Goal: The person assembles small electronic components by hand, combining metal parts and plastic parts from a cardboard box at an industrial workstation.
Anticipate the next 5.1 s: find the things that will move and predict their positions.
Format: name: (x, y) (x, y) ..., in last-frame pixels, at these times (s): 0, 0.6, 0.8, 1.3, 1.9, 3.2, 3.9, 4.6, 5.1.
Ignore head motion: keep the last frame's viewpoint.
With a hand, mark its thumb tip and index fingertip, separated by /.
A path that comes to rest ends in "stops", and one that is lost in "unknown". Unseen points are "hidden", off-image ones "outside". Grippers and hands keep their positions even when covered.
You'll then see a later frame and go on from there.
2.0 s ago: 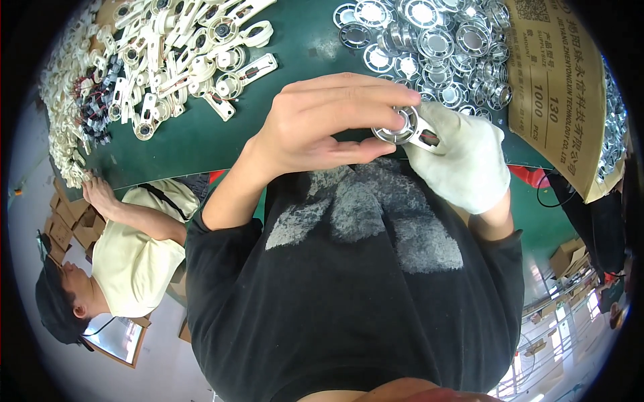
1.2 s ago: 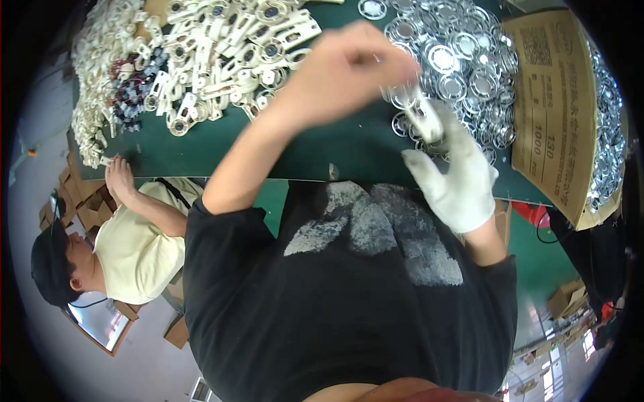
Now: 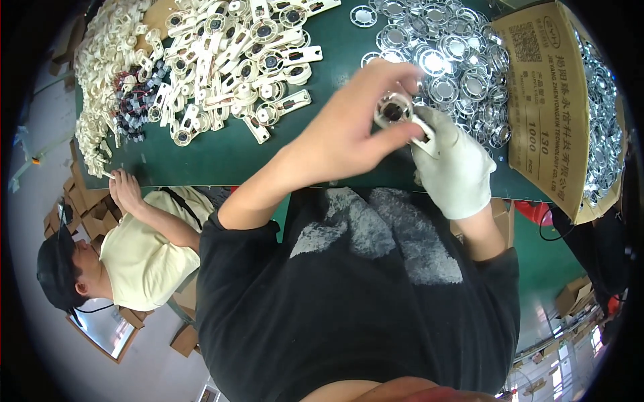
cream plastic mini fan housing: (411, 123) (441, 129) (425, 140) (428, 146) (434, 161) hidden hidden hidden hidden
round chrome fan cover: hidden (378, 93) (402, 123) (407, 134) hidden hidden hidden hidden hidden
cream plastic mini fan housing: hidden hidden hidden hidden hidden (315, 13) (463, 135) (414, 159) (411, 185)
round chrome fan cover: hidden hidden hidden hidden hidden (392, 139) (393, 136) (393, 150) (394, 166)
left hand: (409, 128)/(421, 83) (375, 81)/(370, 74) (401, 112)/(405, 101) (402, 159)/(419, 113) (404, 173)/(432, 139) (299, 16)/(280, 8) (381, 157)/(385, 144) (404, 175)/(397, 129) (402, 196)/(405, 142)
right hand: (418, 138)/(422, 108) (440, 140)/(443, 122) (424, 148)/(425, 129) (424, 161)/(423, 138) (404, 171)/(404, 160) (425, 146)/(426, 111) (445, 142)/(457, 131) (408, 171)/(410, 157) (410, 182)/(398, 178)

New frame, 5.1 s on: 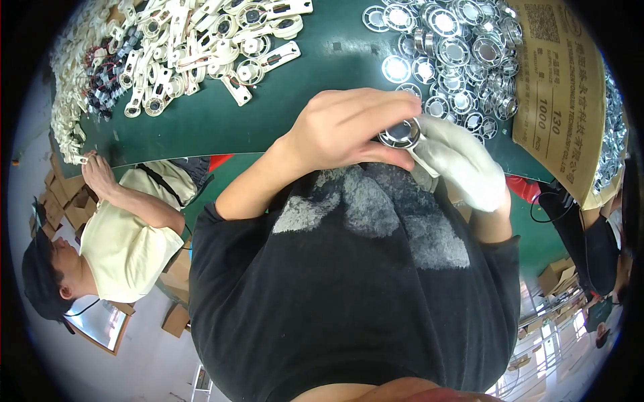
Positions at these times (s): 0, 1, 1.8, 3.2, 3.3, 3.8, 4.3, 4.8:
cream plastic mini fan housing: hidden hidden (456, 95) (431, 113) (429, 113) (437, 120) (437, 131) (429, 116)
round chrome fan cover: hidden hidden hidden (413, 99) (411, 97) (438, 113) (429, 122) (408, 99)
right hand: (417, 149)/(401, 145) (442, 108)/(459, 61) (443, 101)/(456, 86) (416, 113)/(428, 100) (414, 112)/(426, 100) (413, 115)/(424, 100) (416, 120)/(424, 94) (414, 114)/(421, 93)

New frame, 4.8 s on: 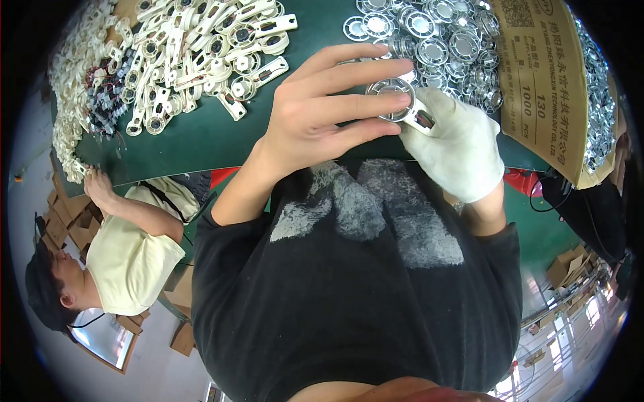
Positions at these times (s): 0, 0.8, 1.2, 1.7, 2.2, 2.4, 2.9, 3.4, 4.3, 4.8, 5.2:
cream plastic mini fan housing: (413, 115) (402, 106) outside hidden hidden hidden hidden hidden hidden hidden hidden
cream plastic mini fan housing: hidden hidden hidden (266, 30) (247, 36) (247, 31) (424, 113) (433, 115) (424, 125) (407, 115) hidden
round chrome fan cover: hidden hidden hidden hidden hidden hidden hidden (382, 99) (400, 115) (395, 119) hidden
left hand: (384, 122)/(404, 94) (401, 123)/(413, 84) outside (253, 47)/(246, 30) (260, 42)/(241, 29) (269, 29)/(240, 20) (395, 132)/(404, 80) (382, 118)/(385, 68) (393, 137)/(418, 96) (413, 137)/(423, 103) outside
right hand: (398, 114)/(403, 94) (374, 126)/(382, 100) (410, 100)/(431, 52) (410, 111)/(408, 74) (398, 119)/(394, 81) (397, 119)/(394, 85) (419, 119)/(427, 97) (428, 120)/(436, 108) (405, 136)/(403, 136) (382, 132)/(391, 117) (419, 107)/(433, 62)

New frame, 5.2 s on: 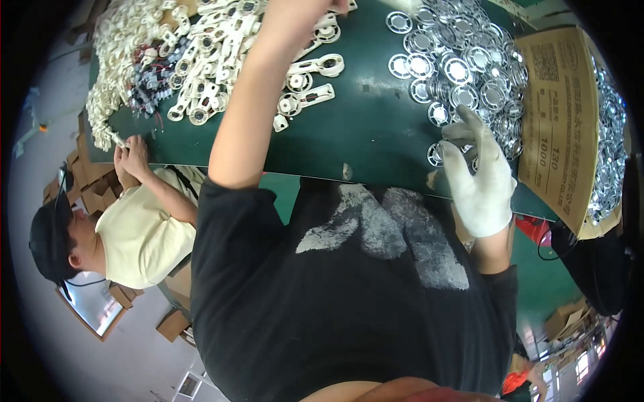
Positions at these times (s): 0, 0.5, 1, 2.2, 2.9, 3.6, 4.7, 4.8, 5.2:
cream plastic mini fan housing: hidden outside (457, 154) (431, 155) (429, 154) (423, 152) hidden hidden hidden
cream plastic mini fan housing: hidden hidden hidden hidden hidden hidden (359, 59) (428, 126) (501, 158)
left hand: outside (301, 4)/outside (446, 149)/(449, 139) (431, 176)/(440, 118) (420, 168)/(419, 117) (421, 167)/(434, 148) (336, 61)/(344, 45) (403, 116)/(414, 111) (432, 162)/(438, 133)
right hand: (444, 146)/(462, 107) (438, 158)/(443, 125) (476, 153)/(479, 119) (427, 159)/(434, 138) (423, 163)/(431, 136) (400, 168)/(416, 151) (424, 155)/(436, 113) (420, 166)/(436, 118) (485, 168)/(491, 154)

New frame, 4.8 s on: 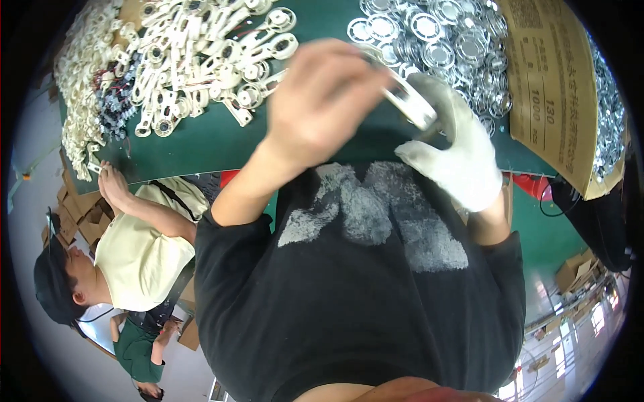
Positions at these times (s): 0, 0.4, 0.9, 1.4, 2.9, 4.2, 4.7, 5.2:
cream plastic mini fan housing: (401, 92) (490, 117) (429, 129) (416, 127) hidden hidden hidden hidden
round chrome fan cover: hidden (415, 111) (410, 121) (397, 114) hidden hidden hidden hidden
cream plastic mini fan housing: hidden hidden hidden hidden outside (478, 118) (498, 127) (442, 142)
round chrome fan cover: hidden hidden hidden hidden hidden (445, 143) (442, 149) (425, 130)
left hand: (370, 86)/(381, 78) (415, 130)/(416, 99) (408, 117)/(416, 108) (397, 133)/(399, 89) outside (428, 126)/(425, 112) (434, 162)/(449, 135) (412, 148)/(443, 115)
right hand: (398, 138)/(409, 82) (474, 130)/(479, 113) (422, 132)/(427, 123) (410, 136)/(415, 129) (407, 135)/(403, 114) (460, 115)/(472, 109) (483, 126)/(485, 119) (439, 142)/(443, 128)

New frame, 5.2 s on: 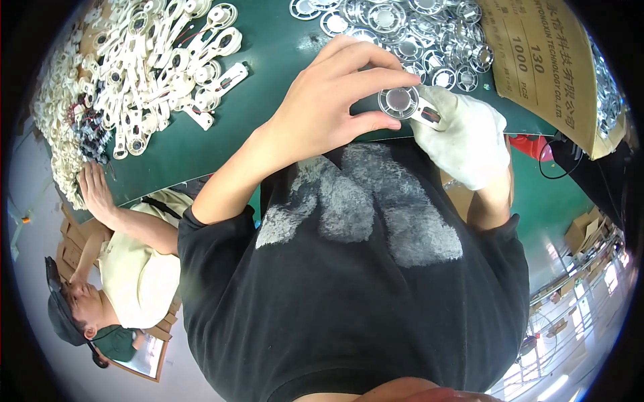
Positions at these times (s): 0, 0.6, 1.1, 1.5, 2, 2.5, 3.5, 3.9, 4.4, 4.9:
cream plastic mini fan housing: (421, 111) (415, 112) (390, 92) hidden hidden hidden hidden hidden hidden hidden
round chrome fan cover: (399, 99) (387, 97) (376, 95) hidden hidden hidden hidden hidden hidden hidden
cream plastic mini fan housing: hidden hidden hidden hidden outside (426, 102) (404, 101) (408, 112) (383, 88) hidden
round chrome fan cover: hidden hidden hidden hidden (397, 76) (398, 80) (380, 89) (392, 115) (371, 94) hidden
left hand: (386, 121)/(414, 79) (379, 120)/(414, 95) (383, 109)/(401, 88) unknown
right hand: (416, 111)/(420, 95) (387, 122)/(398, 118) (374, 113)/(386, 89) (407, 83)/(402, 51) (422, 93)/(412, 67) (422, 126)/(420, 120) (396, 113)/(405, 83) (376, 132)/(374, 111) (369, 109)/(377, 69) (387, 110)/(385, 77)

